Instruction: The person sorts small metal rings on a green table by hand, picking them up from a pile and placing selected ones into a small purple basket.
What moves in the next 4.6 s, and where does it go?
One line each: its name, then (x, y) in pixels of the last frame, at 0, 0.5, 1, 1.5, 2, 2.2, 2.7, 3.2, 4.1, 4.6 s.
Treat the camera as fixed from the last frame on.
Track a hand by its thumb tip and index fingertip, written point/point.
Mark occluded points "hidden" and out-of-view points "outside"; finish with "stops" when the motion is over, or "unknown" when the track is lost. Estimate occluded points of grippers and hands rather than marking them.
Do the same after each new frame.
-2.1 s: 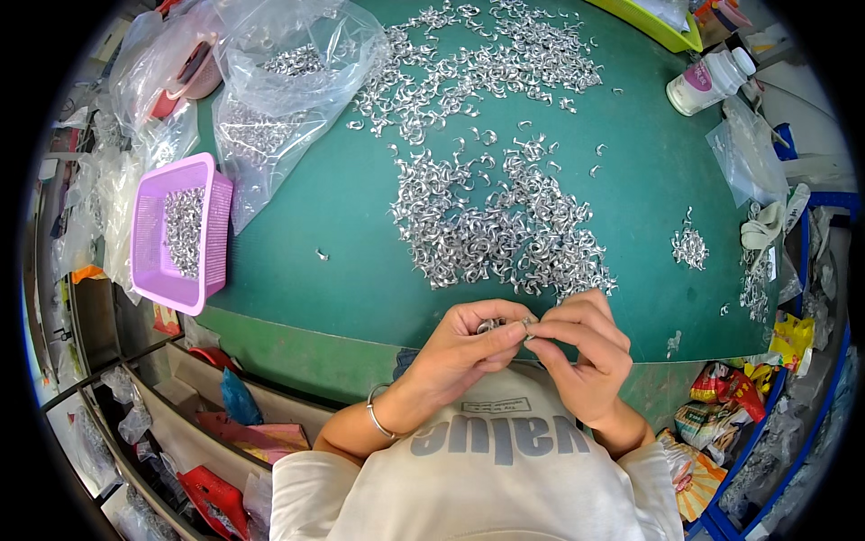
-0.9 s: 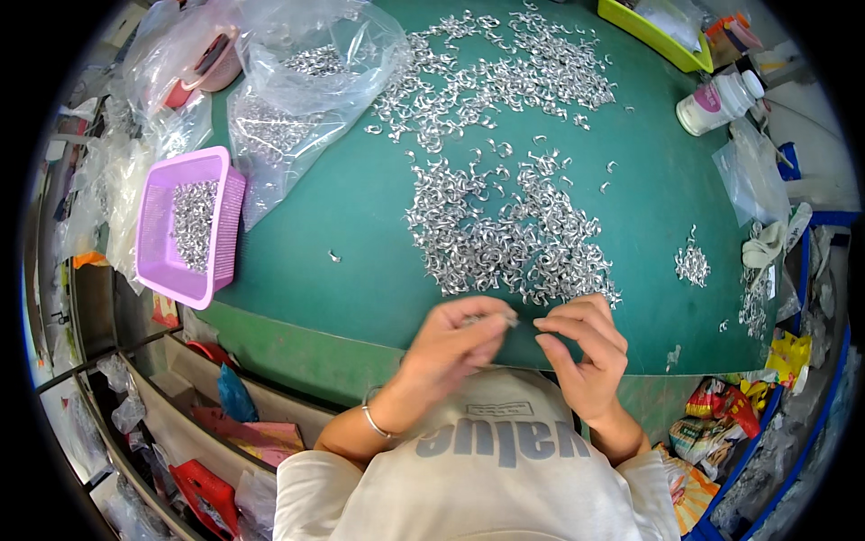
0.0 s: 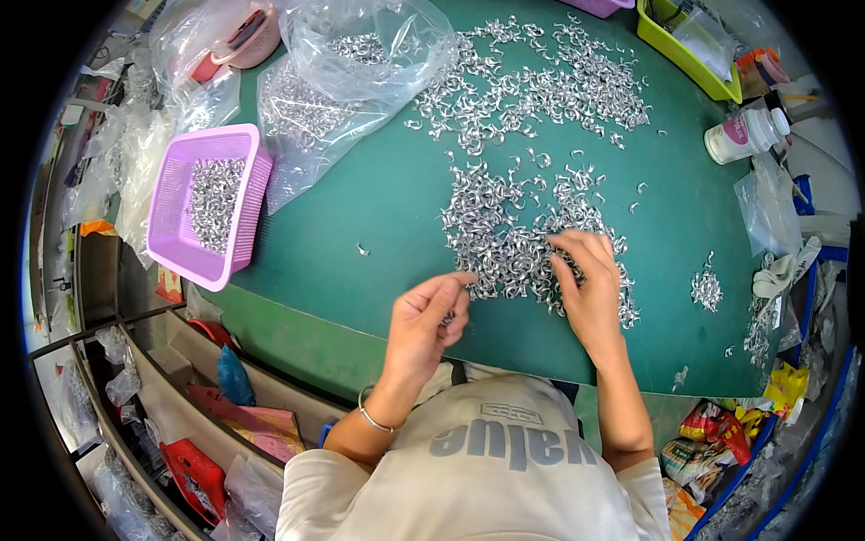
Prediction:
handful of small metal rings: (447, 319) (463, 315) (480, 311) (486, 302) (493, 292) (496, 288) (507, 336) (506, 354) (499, 335) (500, 333)
small silver metal ring: hidden hidden (530, 293) (538, 313) (588, 246) (557, 273) (554, 308) (557, 330) stops
left hand: (453, 279)/(473, 278) (492, 299)/(508, 306) (519, 302)/(522, 297) (520, 307)/(533, 317) (508, 277)/(521, 281) (539, 287)/(547, 274) (541, 301)/(548, 327) (542, 317)/(549, 349) (537, 337)/(540, 336) (534, 332)/(548, 335)
right hand: (557, 258)/(556, 243) (530, 244)/(528, 235) (545, 299)/(547, 286) (549, 314)/(549, 302) (588, 244)/(587, 237) (569, 272)/(569, 257) (558, 314)/(552, 294) (559, 332)/(556, 316) (559, 333)/(554, 325) (550, 343)/(553, 327)

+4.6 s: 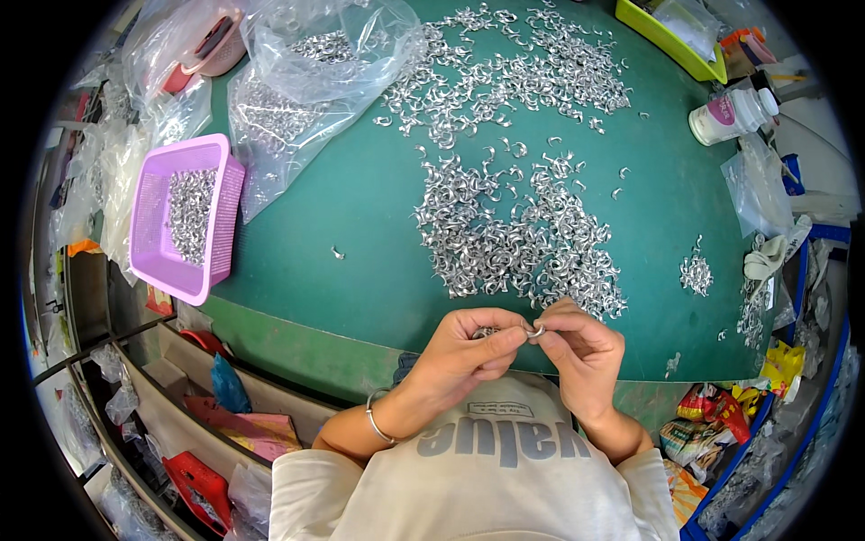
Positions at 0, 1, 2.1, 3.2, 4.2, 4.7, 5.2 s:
handful of small metal rings: (481, 333) hidden (481, 349) (471, 316) (478, 339) (478, 358) (469, 356)
small silver metal ring: (535, 331) (536, 340) (499, 345) hidden hidden hidden hidden
small silver metal ring: hidden hidden hidden (515, 293) (535, 327) (542, 339) (536, 341)
left hand: (516, 330)/(531, 332) (515, 333)/(532, 340) (491, 335)/(492, 344) (505, 310)/(511, 304) (531, 341)/(525, 328) (535, 355)/(530, 338) (521, 350)/(519, 332)
right hand: (534, 340)/(537, 324) (535, 345)/(541, 330) (536, 330)/(535, 318) (526, 293)/(526, 286) (545, 327)/(532, 323) (547, 340)/(528, 338) (541, 341)/(531, 331)

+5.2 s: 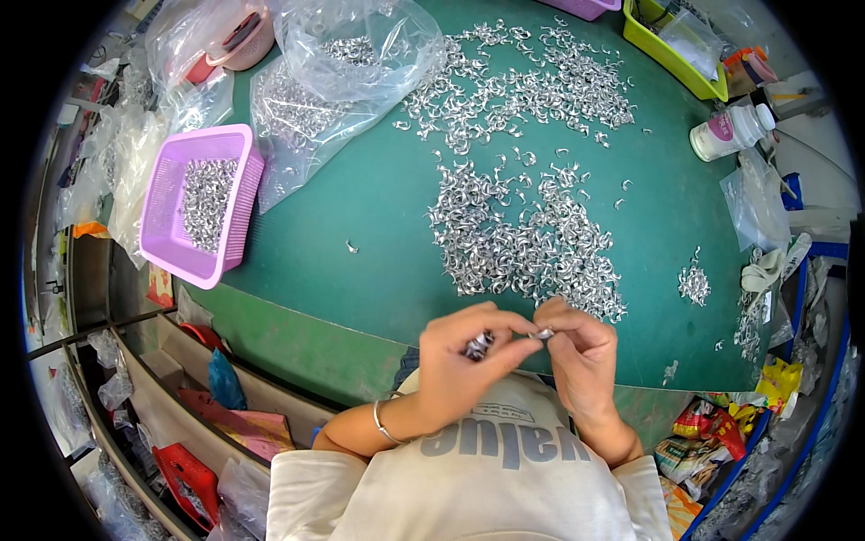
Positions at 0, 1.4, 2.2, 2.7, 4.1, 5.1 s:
handful of small metal rings: (477, 346) (479, 339) (460, 317) (461, 322) (460, 326) (446, 317)
small silver metal ring: hidden hidden (509, 311) (511, 321) (496, 332) hidden
left hand: (527, 342)/(526, 324) (488, 313)/(507, 316) (496, 312)/(500, 293) (495, 318)/(507, 309) (486, 322)/(482, 336) (475, 306)/(488, 303)
right hand: (546, 334)/(537, 324) (544, 268)/(540, 257) (518, 316)/(512, 305) (515, 332)/(517, 314) (507, 335)/(511, 327) (519, 292)/(523, 277)

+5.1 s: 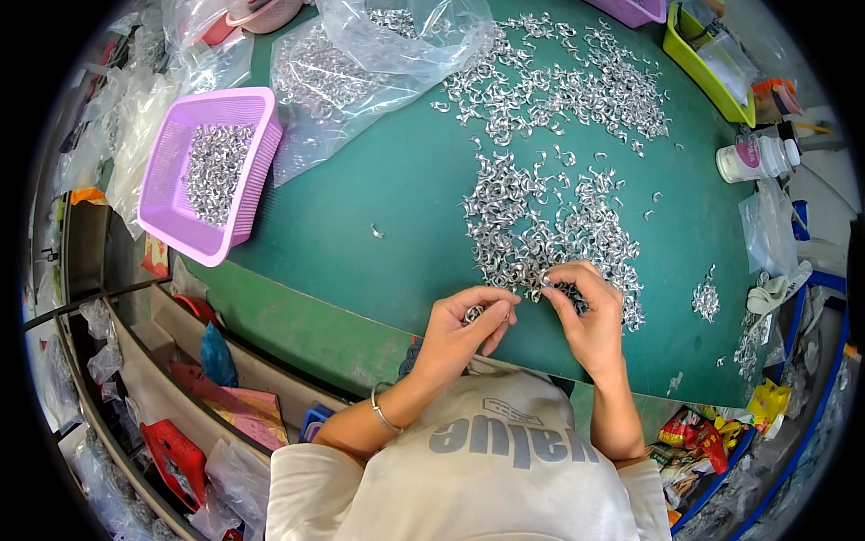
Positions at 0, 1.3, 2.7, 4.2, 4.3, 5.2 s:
handful of small metal rings: (473, 314) (516, 311) (468, 332) (456, 320) (455, 321) (451, 329)
small silver metal ring: (545, 281) (561, 313) (534, 320) hidden hidden hidden
left hand: (504, 305)/(517, 303) (544, 312)/(559, 306) (510, 330)/(511, 304) (465, 287)/(469, 318) (464, 283)/(469, 316) (466, 283)/(484, 284)
right hand: (548, 294)/(555, 280) (561, 317)/(567, 296) (536, 322)/(530, 308) (507, 251)/(513, 236) (510, 252)/(516, 238) (538, 269)/(543, 260)

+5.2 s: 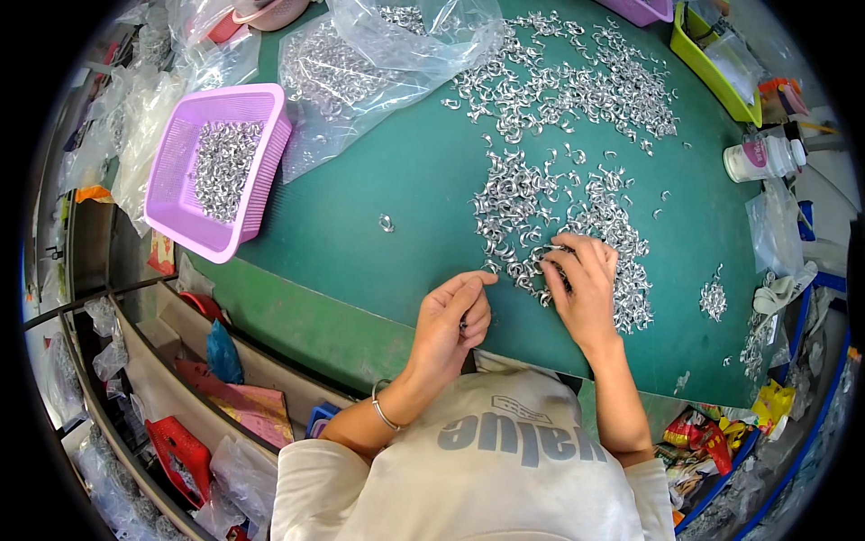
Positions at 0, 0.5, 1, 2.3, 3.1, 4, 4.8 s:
handful of small metal rings: (462, 326) (481, 330) (483, 338) hidden hidden hidden (487, 385)
left hand: (477, 279)/(495, 281) (496, 292)/(516, 293) (503, 300)/(522, 304) (476, 312)/(490, 302) (486, 316)/(499, 306) (500, 316)/(511, 308) (511, 354)/(523, 342)
right hand: (548, 267)/(554, 258) (556, 250)/(559, 240) (559, 240)/(560, 232) outside/(714, 540) (783, 334)/(783, 328) (777, 323)/(780, 318) (772, 316)/(777, 311)

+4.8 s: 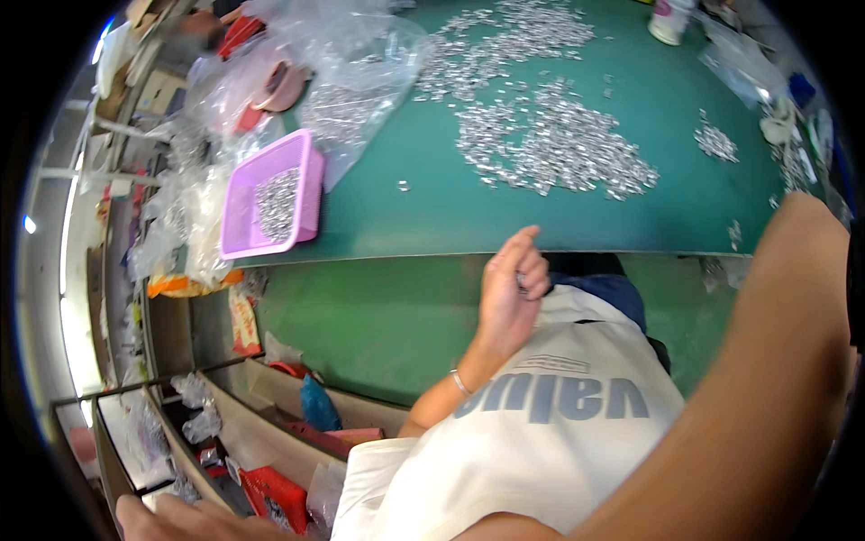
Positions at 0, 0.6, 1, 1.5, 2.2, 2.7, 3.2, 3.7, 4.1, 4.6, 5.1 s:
handful of small metal rings: (520, 281) (536, 287) hidden hidden hidden hidden (474, 196) (489, 203) (487, 204) (484, 195) (482, 207)
small silver metal ring: hidden hidden hidden hidden hidden hidden (493, 143) (529, 165) (533, 164) (533, 163) (521, 163)
left hand: (525, 238)/(536, 229) (540, 244)/(552, 235) (543, 228)/(556, 221) (520, 201)/(529, 194) (480, 190)/(487, 183) (486, 181)/(496, 175) (492, 169)/(487, 160) (528, 181)/(518, 169) (532, 181)/(521, 164) (522, 176)/(520, 169) (524, 185)/(513, 162)
right hand: (788, 141)/(791, 136) (827, 182)/(827, 168) unknown

